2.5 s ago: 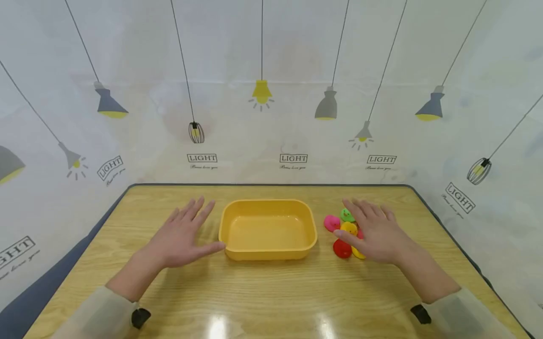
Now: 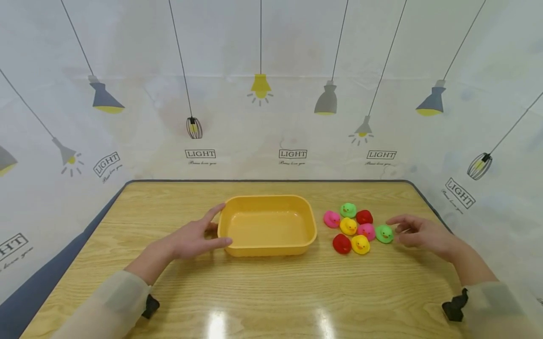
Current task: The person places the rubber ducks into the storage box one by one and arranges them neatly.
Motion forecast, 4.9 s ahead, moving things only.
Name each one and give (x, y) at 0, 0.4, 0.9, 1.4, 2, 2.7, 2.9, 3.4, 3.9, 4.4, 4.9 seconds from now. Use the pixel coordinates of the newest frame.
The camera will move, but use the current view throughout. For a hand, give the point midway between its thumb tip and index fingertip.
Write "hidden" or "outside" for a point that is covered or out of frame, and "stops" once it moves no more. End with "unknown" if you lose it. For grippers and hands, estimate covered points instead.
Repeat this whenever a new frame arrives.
green rubber duck: (384, 234) (384, 234) (384, 233) (383, 232) (384, 231) (370, 207) (353, 204) (308, 204) (273, 206) (249, 206) (242, 209)
right hand: (384, 226) (381, 229) (379, 230) (379, 228) (379, 228) (365, 208) (350, 205) (308, 204) (275, 206) (251, 205) (244, 209)

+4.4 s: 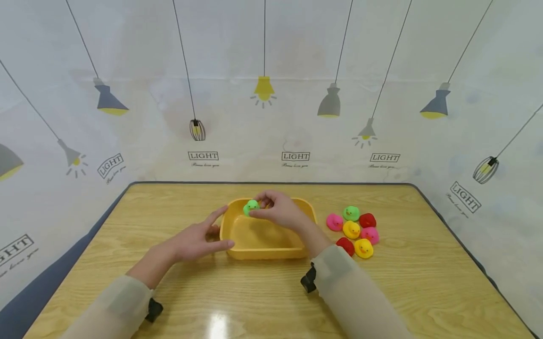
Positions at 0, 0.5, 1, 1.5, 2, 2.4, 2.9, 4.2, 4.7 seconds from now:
green rubber duck: (251, 208) (244, 212) (244, 222) stops
right hand: (254, 207) (246, 211) (247, 220) (246, 220) (245, 220) (245, 220) (244, 220) (246, 214) (269, 201)

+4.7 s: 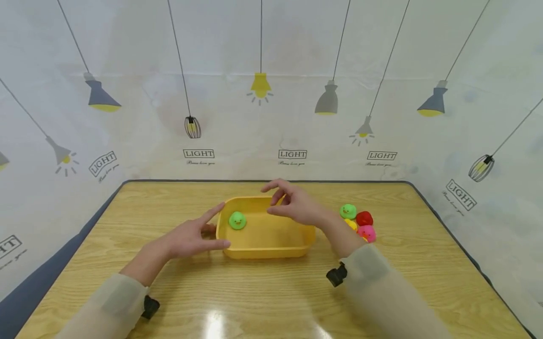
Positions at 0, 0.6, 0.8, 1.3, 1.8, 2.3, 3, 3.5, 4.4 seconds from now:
right hand: (266, 200) (322, 207) (338, 212) (368, 223) (365, 227) stops

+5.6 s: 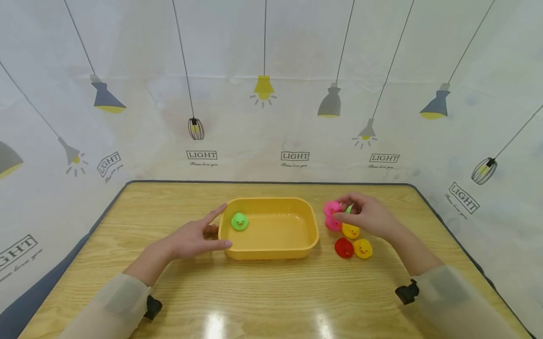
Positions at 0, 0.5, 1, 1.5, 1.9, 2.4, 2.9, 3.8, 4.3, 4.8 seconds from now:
pink rubber duck: (333, 209) (300, 208) (273, 211) (257, 214) (254, 217) (257, 221) stops
right hand: (331, 209) (300, 208) (274, 210) (259, 212) (257, 215) (259, 220) stops

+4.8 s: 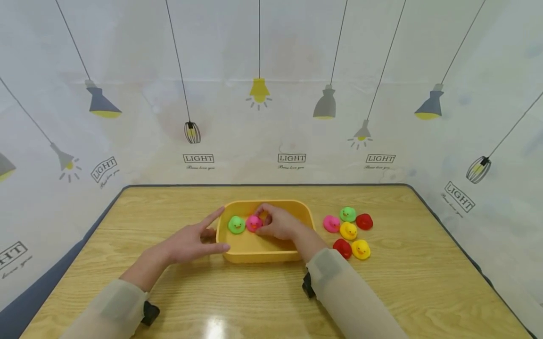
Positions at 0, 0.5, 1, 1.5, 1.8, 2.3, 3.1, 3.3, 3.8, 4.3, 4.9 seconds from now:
right hand: (256, 222) (263, 216) (301, 200) (347, 212) (364, 219) (368, 219) (362, 218) stops

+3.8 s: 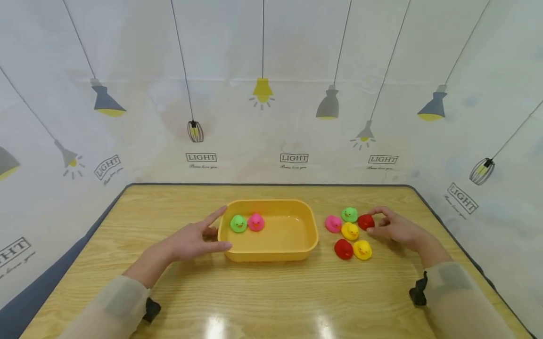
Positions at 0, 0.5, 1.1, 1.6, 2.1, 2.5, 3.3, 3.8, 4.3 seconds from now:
red rubber duck: (366, 222) (366, 222) (368, 222) (367, 222) (367, 222) (370, 223) (331, 206) (291, 211) (278, 211)
right hand: (363, 220) (361, 220) (364, 220) (363, 221) (363, 221) (365, 219) (329, 206) (293, 210) (280, 210)

